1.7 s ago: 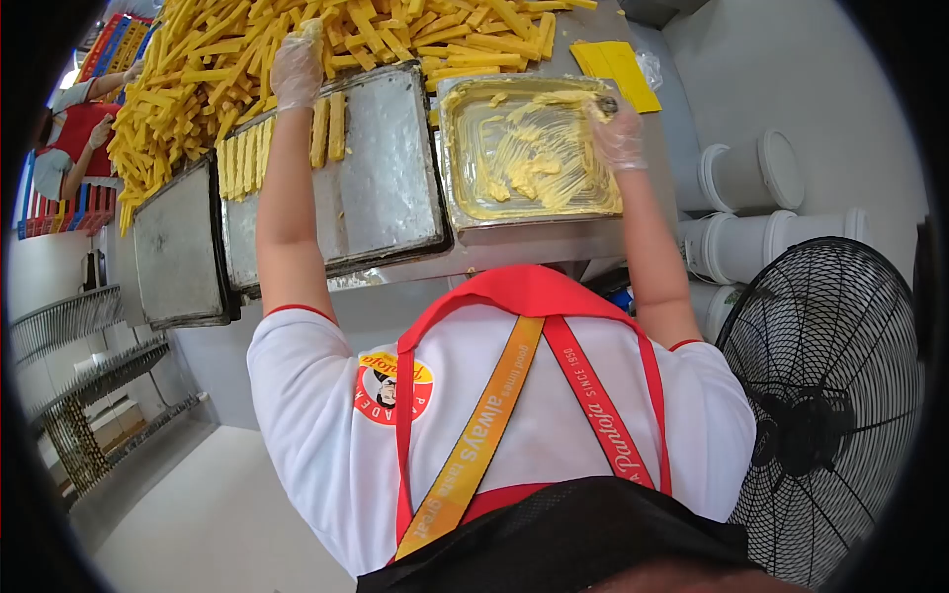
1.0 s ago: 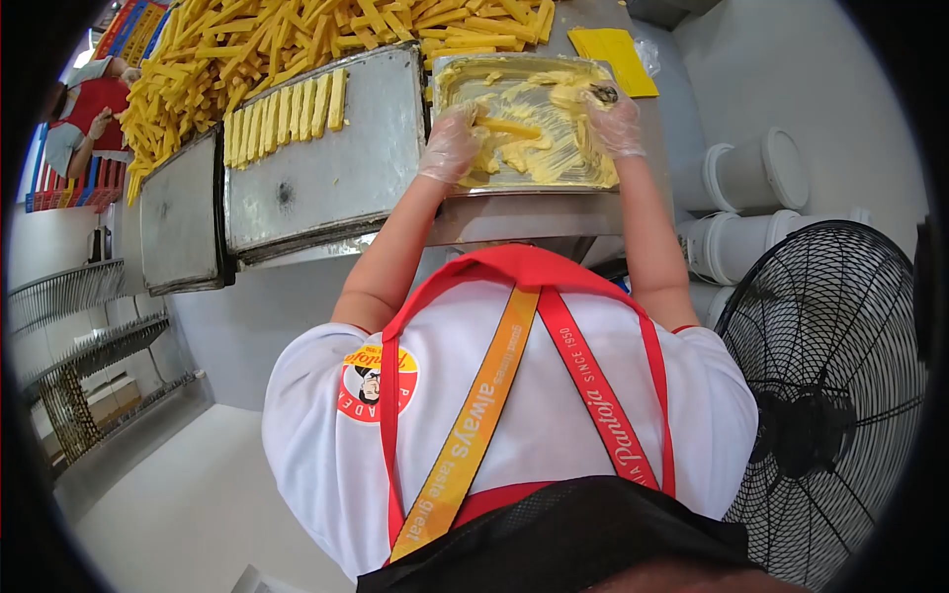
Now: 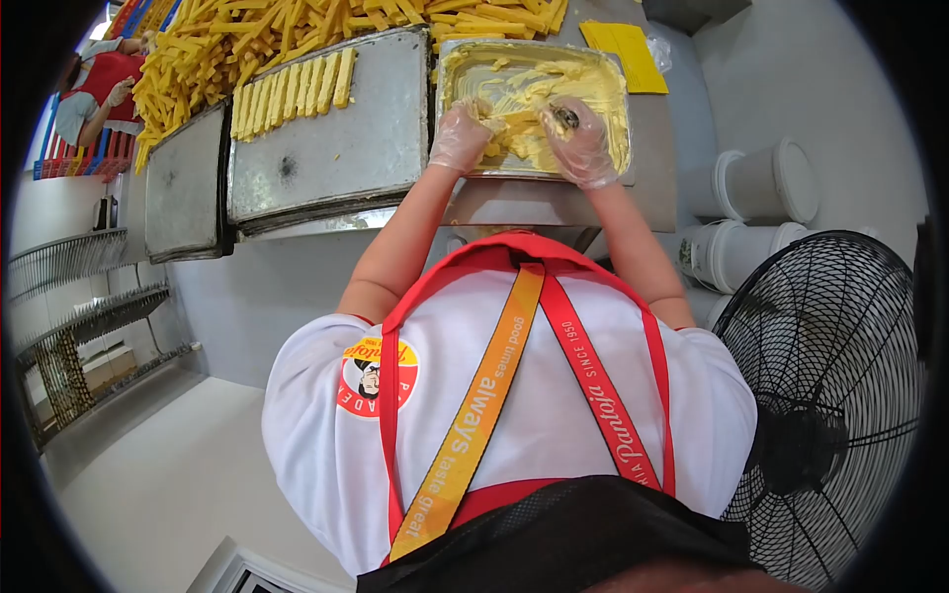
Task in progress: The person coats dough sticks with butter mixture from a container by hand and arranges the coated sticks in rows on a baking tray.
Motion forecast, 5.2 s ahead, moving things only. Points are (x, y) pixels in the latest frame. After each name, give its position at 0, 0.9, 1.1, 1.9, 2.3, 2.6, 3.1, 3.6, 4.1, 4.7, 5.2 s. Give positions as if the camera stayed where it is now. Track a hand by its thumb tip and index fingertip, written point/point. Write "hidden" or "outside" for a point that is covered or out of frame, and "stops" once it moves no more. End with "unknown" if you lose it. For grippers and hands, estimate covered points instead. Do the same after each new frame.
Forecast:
dark-handled scraper: (564, 117) (609, 82) (617, 83) (590, 71) (586, 61) (581, 65) (613, 68) (631, 97) (563, 108) (589, 89) (582, 106)
yellow dough stick: (512, 119) (518, 102) (469, 89) (359, 76) stops
yellow dough stick: hidden hidden hidden hidden hidden hidden outside (506, 102) (511, 113) stops
left hand: (496, 126)/(485, 112) (489, 124)/(499, 110) (452, 102)/(452, 94) (340, 94)/(322, 97) (344, 9)/(327, 0) (340, 9)/(329, 2) outside (484, 115)/(484, 94) (487, 120)/(491, 94) (494, 119)/(487, 91) (499, 119)/(494, 116)
right hand: (548, 116)/(555, 106) (577, 84)/(577, 74) (590, 80)/(593, 74) (565, 74)/(577, 65) (565, 60)/(579, 49) (556, 65)/(568, 60) (588, 63)/(602, 57) (610, 97)/(622, 91) (533, 116)/(538, 101) (560, 97)/(566, 88) (559, 108)/(567, 97)

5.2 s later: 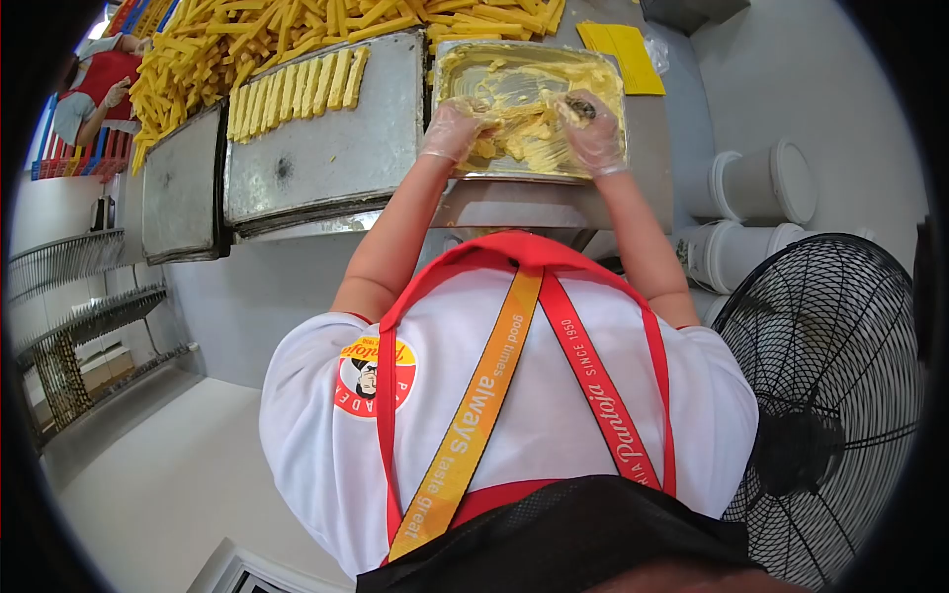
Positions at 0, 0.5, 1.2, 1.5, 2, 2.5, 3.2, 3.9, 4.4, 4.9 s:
dark-handled scraper: (578, 108) (601, 87) (605, 87) (599, 91) (476, 99) (507, 105) (581, 85) (527, 63) (587, 61) (547, 121)
yellow dough stick: (513, 114) (514, 101) (411, 69) (368, 68) stops
left hand: (495, 121)/(490, 118) (490, 124)/(490, 107) (410, 99)/(401, 96) (368, 95)/(359, 95) (443, 115)/(428, 114) (445, 112)/(439, 109) stops
right hand: (555, 110)/(563, 99) (568, 93)/(574, 80) (576, 91)/(584, 82) (574, 92)/(580, 85) (453, 119)/(463, 112) (477, 119)/(492, 114) (552, 87)/(561, 90) (507, 65)/(522, 60) (574, 63)/(590, 58) (527, 148)/(547, 141)

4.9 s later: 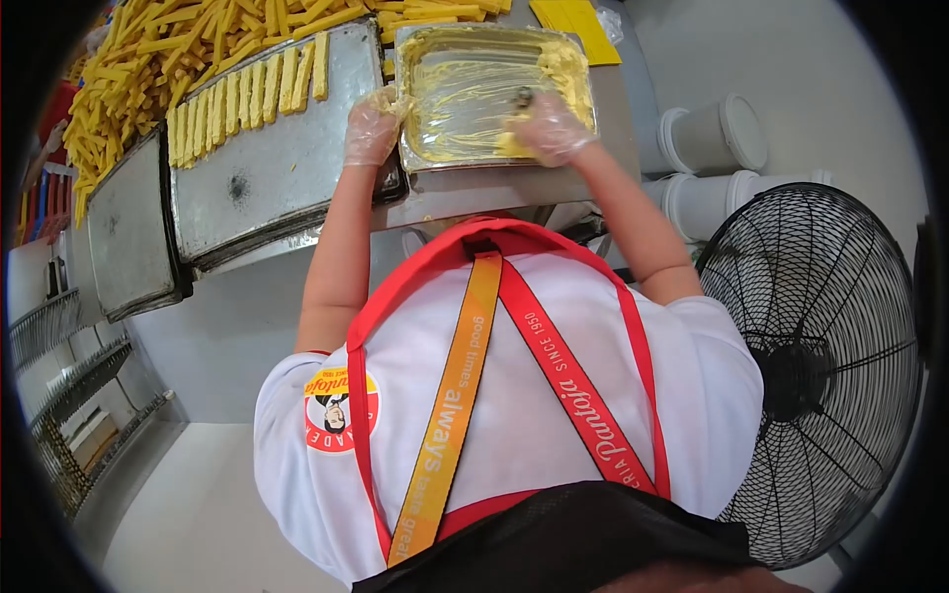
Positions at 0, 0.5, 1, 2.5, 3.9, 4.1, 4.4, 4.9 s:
dark-handled scraper: (522, 101) (539, 96) (569, 124) (568, 59) (560, 75) (523, 92) (562, 56) (602, 47)
yellow dough stick: hidden hidden hidden (479, 88) (340, 62) stops
left hand: (409, 102)/(402, 99) (408, 105)/(400, 93) (422, 20)/(419, 10) (451, 100)/(445, 70) (344, 88)/(332, 88) (347, 89)/(333, 93) (330, 56)/(307, 54) (318, 4)/(313, 0)
right hand: (505, 130)/(522, 121) (546, 92)/(537, 91) (570, 109)/(564, 96) (536, 64)/(540, 54) (529, 82)/(539, 72) (508, 97)/(517, 79) (537, 60)/(549, 48) (580, 51)/(592, 46)

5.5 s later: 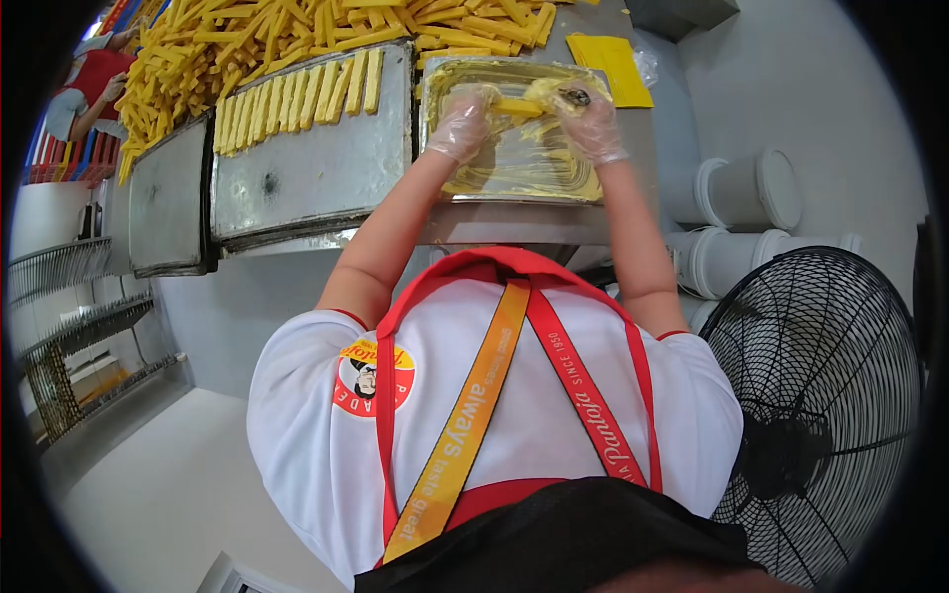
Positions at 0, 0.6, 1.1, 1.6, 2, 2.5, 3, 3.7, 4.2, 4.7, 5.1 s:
dark-handled scraper: (574, 98) (593, 89) (598, 83) (602, 81) (589, 109) (583, 102) (588, 105) (577, 90) (613, 85) (597, 95) (581, 101)
yellow dough stick: (515, 107) (509, 108) (515, 111) (514, 121) (502, 121) (506, 122) (426, 90) (388, 79) stops
yellow dough stick: hidden hidden hidden hidden hidden hidden hidden hidden outside (505, 93) (514, 109)
left hand: (485, 111)/(495, 99) (487, 117)/(485, 92) (484, 123)/(496, 110) (483, 132)/(490, 120) (474, 133)/(461, 127) (480, 134)/(471, 129) (422, 109)/(415, 104) (370, 41)/(344, 36) (377, 5)/(371, 2) (494, 102)/(487, 90) (483, 120)/(485, 100)
right hand: (550, 99)/(560, 90) (564, 97)/(566, 85) (567, 85)/(564, 81) (565, 92)/(569, 83) (552, 109)/(560, 102) (556, 105)/(565, 93) (563, 107)/(570, 96) (554, 92)/(567, 83) (586, 80)/(599, 74) (579, 96)/(593, 85) (561, 101)/(569, 93)

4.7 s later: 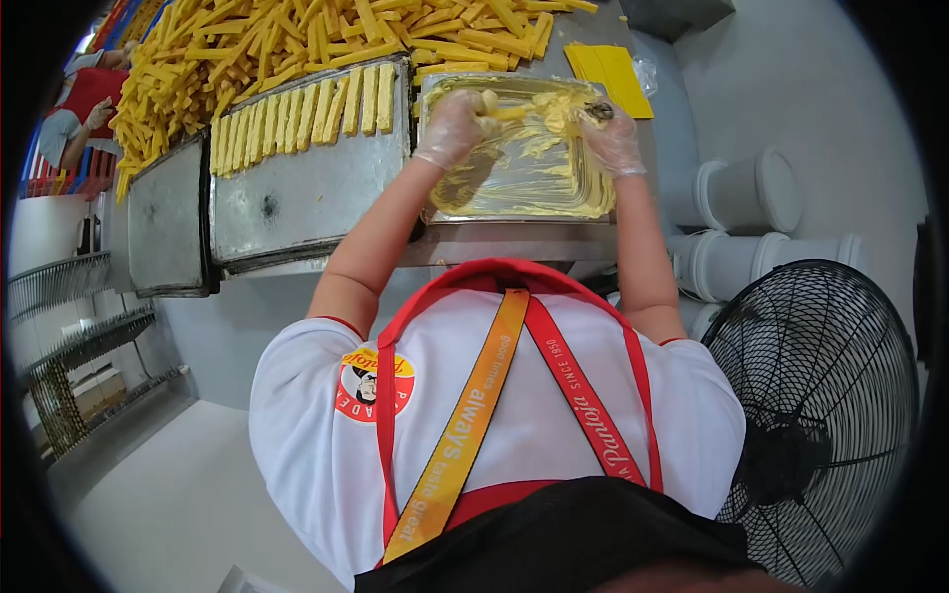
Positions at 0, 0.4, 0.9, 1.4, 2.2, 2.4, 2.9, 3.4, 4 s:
dark-handled scraper: (598, 111) (582, 119) (592, 112) (598, 119) (574, 130) (591, 119) (588, 94) (582, 93) (586, 115)
yellow dough stick: (504, 113) (514, 127) (509, 128) (505, 129) (504, 135) (502, 134) (513, 128) (504, 135) (391, 101)
left hand: (493, 122)/(486, 109) (482, 138)/(484, 118) (474, 140)/(483, 98) (483, 141)/(480, 126) (479, 145)/(477, 137) (469, 149)/(467, 139) (490, 152)/(492, 132) (480, 163)/(492, 154) (395, 126)/(390, 127)
right hand: (579, 113)/(593, 100) (561, 120)/(569, 111) (568, 114)/(575, 102) (563, 122)/(567, 111) (553, 139)/(554, 123) (562, 126)/(565, 111) (556, 108)/(552, 99) (548, 104)/(544, 103) (557, 121)/(566, 112)

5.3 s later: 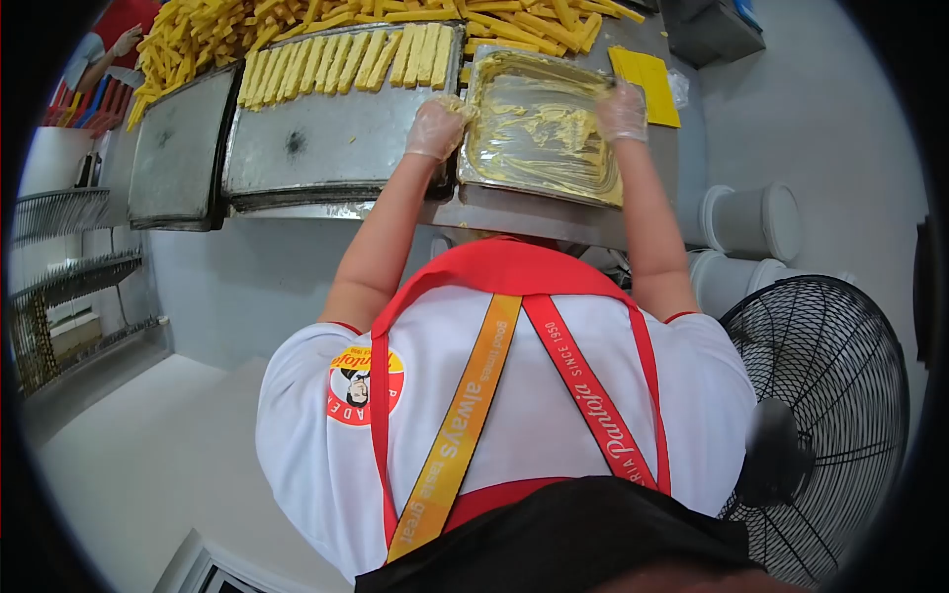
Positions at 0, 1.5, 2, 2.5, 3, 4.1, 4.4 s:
dark-handled scraper: (611, 89) (594, 148) (609, 170) (623, 130) (610, 101) (611, 84) (620, 82)
yellow dough stick: hidden hidden (519, 26) (537, 101) (534, 110) (546, 123) (536, 126)
left hand: (469, 119)/(464, 115) (476, 88)/(457, 86) (509, 29)/(514, 22) (518, 105)/(522, 89) (507, 109)/(507, 84) (507, 133)/(519, 123) (501, 139)/(511, 129)
right hand: (587, 87)/(601, 81) (607, 136)/(600, 127) (615, 160)/(608, 144) (602, 129)/(612, 112) (580, 105)/(577, 95) (582, 93)/(586, 95) (586, 105)/(597, 100)

